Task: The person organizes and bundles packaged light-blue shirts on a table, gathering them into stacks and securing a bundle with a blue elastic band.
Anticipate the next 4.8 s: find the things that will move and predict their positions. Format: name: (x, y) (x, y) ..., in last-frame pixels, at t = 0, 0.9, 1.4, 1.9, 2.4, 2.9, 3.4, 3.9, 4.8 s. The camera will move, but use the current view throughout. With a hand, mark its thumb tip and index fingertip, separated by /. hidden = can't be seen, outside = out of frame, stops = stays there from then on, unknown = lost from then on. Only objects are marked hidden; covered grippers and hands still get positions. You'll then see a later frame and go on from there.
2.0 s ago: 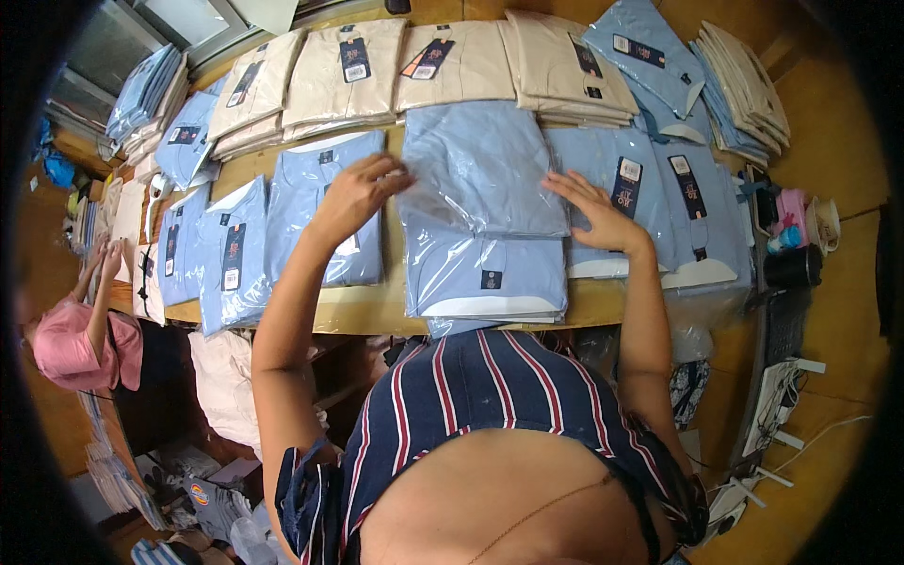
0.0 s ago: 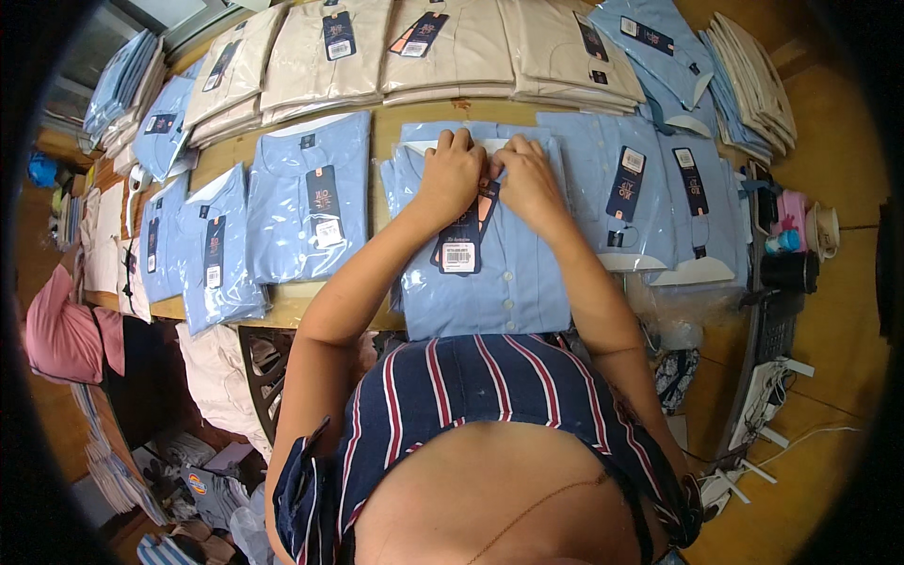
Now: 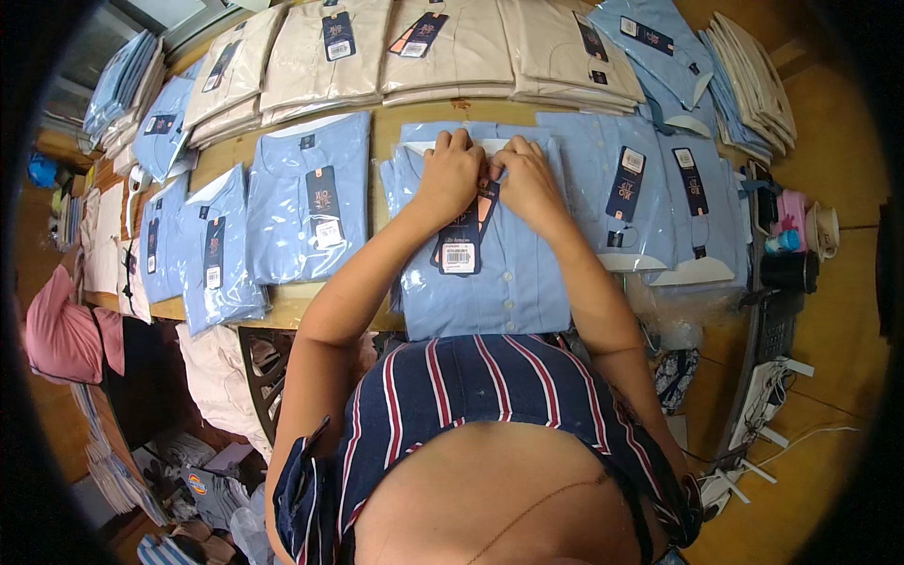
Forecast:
left hand: (469, 169)/(477, 158) (476, 169)/(478, 157) (470, 169)/(479, 161) (443, 157)/(456, 152) (444, 163)/(459, 154) (442, 162)/(460, 153) (432, 155)/(450, 145) (442, 160)/(459, 150) (408, 184)/(399, 180)
right hand: (509, 175)/(499, 164) (504, 177)/(499, 165) (513, 178)/(500, 169) (506, 181)/(496, 170) (515, 174)/(496, 169) (508, 164)/(491, 162) (509, 173)/(494, 164) (508, 174)/(498, 171) (565, 201)/(573, 190)

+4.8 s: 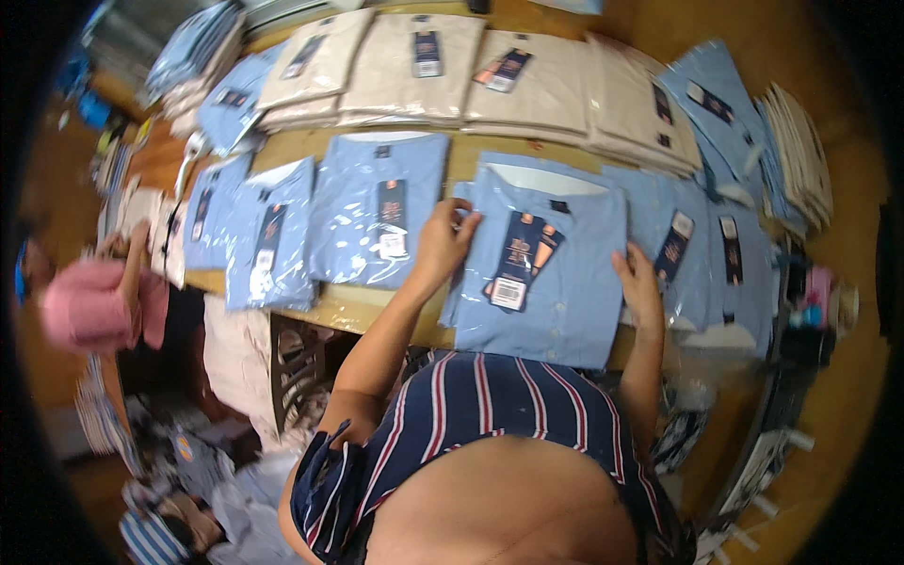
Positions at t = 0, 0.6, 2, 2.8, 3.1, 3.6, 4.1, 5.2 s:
stack of packaged light-blue shirts: (376, 209) (389, 208) (515, 264) (514, 229) (521, 229) (525, 242) (506, 268) (480, 262)
left hand: (476, 213)/(467, 207) (363, 160)/(334, 151) (462, 233)/(458, 229) (448, 299)/(439, 250) (460, 289)/(443, 232) (454, 296)/(453, 245) (469, 230)/(451, 206) unknown
right hand: (616, 251)/(624, 242) (604, 242)/(623, 217) (561, 274)/(598, 239) (562, 311)/(577, 259) (561, 300)/(581, 250) (575, 291)/(590, 255) (561, 255)/(579, 224) (432, 200)/(462, 194)

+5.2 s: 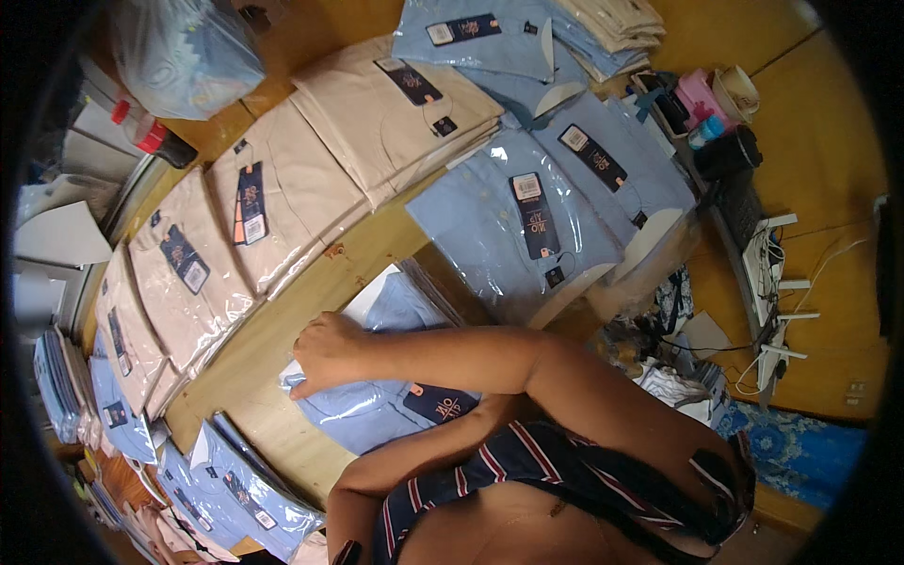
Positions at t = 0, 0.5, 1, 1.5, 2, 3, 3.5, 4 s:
stack of packaged light-blue shirts: (388, 374) (391, 386) (402, 398) (422, 419) (422, 419) (409, 364) (411, 421) (411, 421)
blue elastic band: hidden hidden hidden (554, 106) (362, 372) (428, 313) (442, 300) (491, 326)
right hand: (305, 395)/(320, 356) (304, 399)/(318, 367) (293, 337)/(300, 315) (534, 66)/(529, 57) (566, 285)/(548, 272) (388, 208)/(382, 219) (432, 285)/(436, 295) (507, 303)/(513, 304)

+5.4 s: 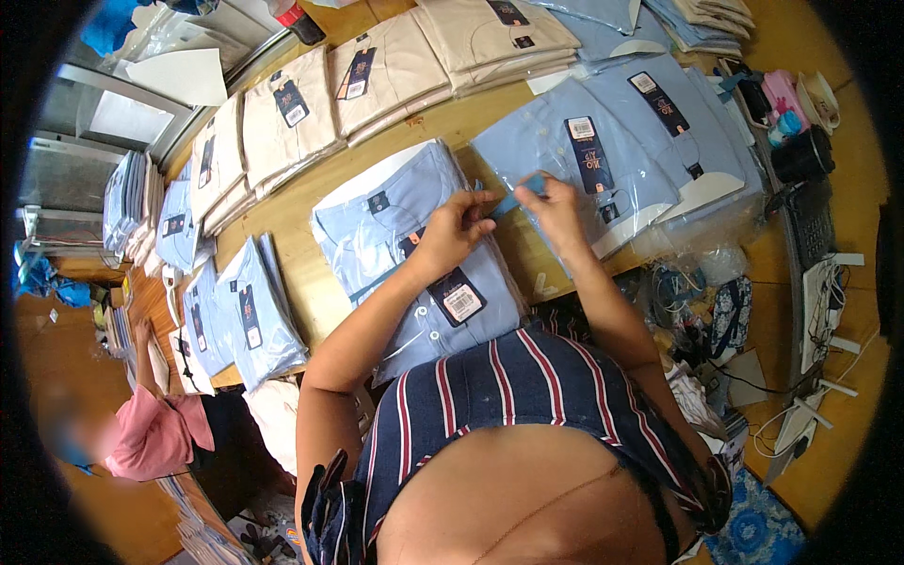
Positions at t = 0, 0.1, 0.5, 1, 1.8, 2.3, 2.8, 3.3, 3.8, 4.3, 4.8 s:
stack of packaged light-blue shirts: (417, 261) (417, 261) (417, 261) (417, 261) (405, 259) (373, 272) (358, 275) (328, 281) (359, 270) (381, 260) (409, 253)
blue elastic band: (403, 268) (396, 269) (476, 212) (478, 203) (403, 240) (341, 272) (300, 263) (294, 277) (345, 273) (378, 230) (407, 243)
left hand: (489, 221)/(490, 203) (488, 221)/(487, 211) (476, 222)/(480, 221) (481, 249)/(486, 240) (348, 241)/(351, 238) (235, 297)/(248, 306) (265, 251)/(277, 266) (264, 285)/(274, 287) (292, 270)/(308, 272) (390, 239)/(385, 238) (415, 242)/(413, 240)
right hand: (509, 194)/(514, 195) (491, 203)/(492, 195) (522, 211)/(514, 209) (496, 222)/(471, 203) (450, 201)/(439, 209) (376, 236)/(411, 244) (317, 275)/(341, 260) (318, 295)/(334, 282) (385, 233)/(408, 257) (373, 222)/(385, 232) (445, 280)/(451, 272)

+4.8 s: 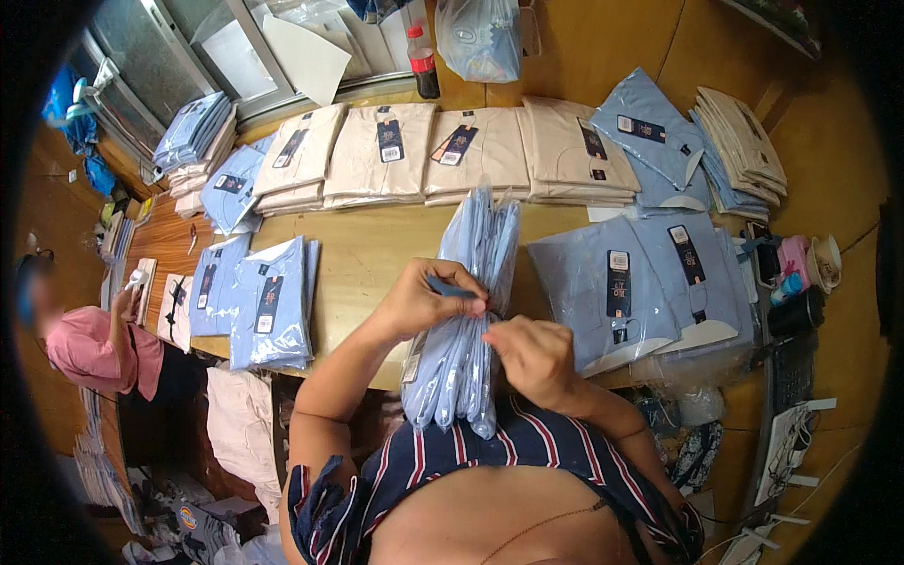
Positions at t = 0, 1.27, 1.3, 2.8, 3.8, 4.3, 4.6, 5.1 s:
stack of packaged light-blue shirts: (463, 311) (497, 302) (492, 289) outside hidden hidden hidden hidden
blue elastic band: (473, 301) (499, 315) (495, 318) outside hidden hidden hidden hidden
packaged light-blue shirt: hidden hidden hidden outside outside outside (575, 504) (472, 337)
left hand: (479, 303)/(478, 300) (443, 273)/(420, 260) (436, 263)/(410, 246) (535, 522)/(573, 525) (531, 552)/(559, 534) (558, 560)/(589, 536) (558, 540)/(565, 528) (526, 389)/(520, 332)
right hand: (492, 340)/(500, 334) (540, 293)/(539, 266) (539, 290)/(541, 254) outside outside outside outside outside

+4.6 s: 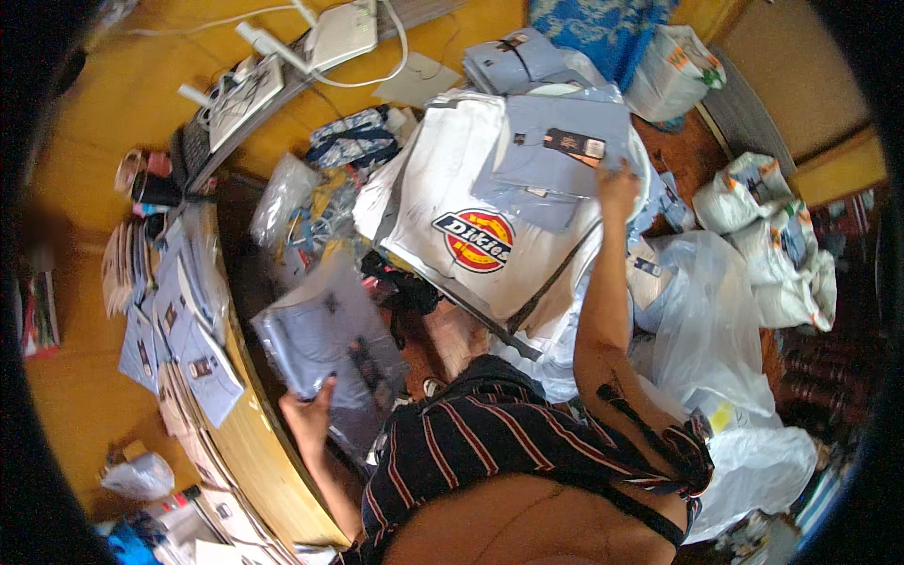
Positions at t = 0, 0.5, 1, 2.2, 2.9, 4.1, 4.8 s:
packaged light-blue shirt: (332, 346) (259, 467) stops
packaged light-blue shirt: (565, 145) (510, 105) (318, 369) (227, 466) stops
packaged light-blue shirt: (530, 205) (530, 205) (518, 165) (307, 393) (268, 560) outside (271, 499)
packaged light-blue shirt: hidden hidden hidden (544, 150) (558, 149) (284, 520) (294, 528)
left hand: (330, 378)/(317, 376) (220, 464)/(204, 470) (320, 399)/(314, 392) (305, 422)/(294, 411) outside outside (312, 521)/(310, 522)
right hand: (595, 166)/(625, 161) (478, 156)/(501, 134) (495, 214)/(499, 209) (388, 289)/(385, 281) (586, 142)/(577, 140) (285, 493)/(266, 479) (256, 451)/(259, 449)

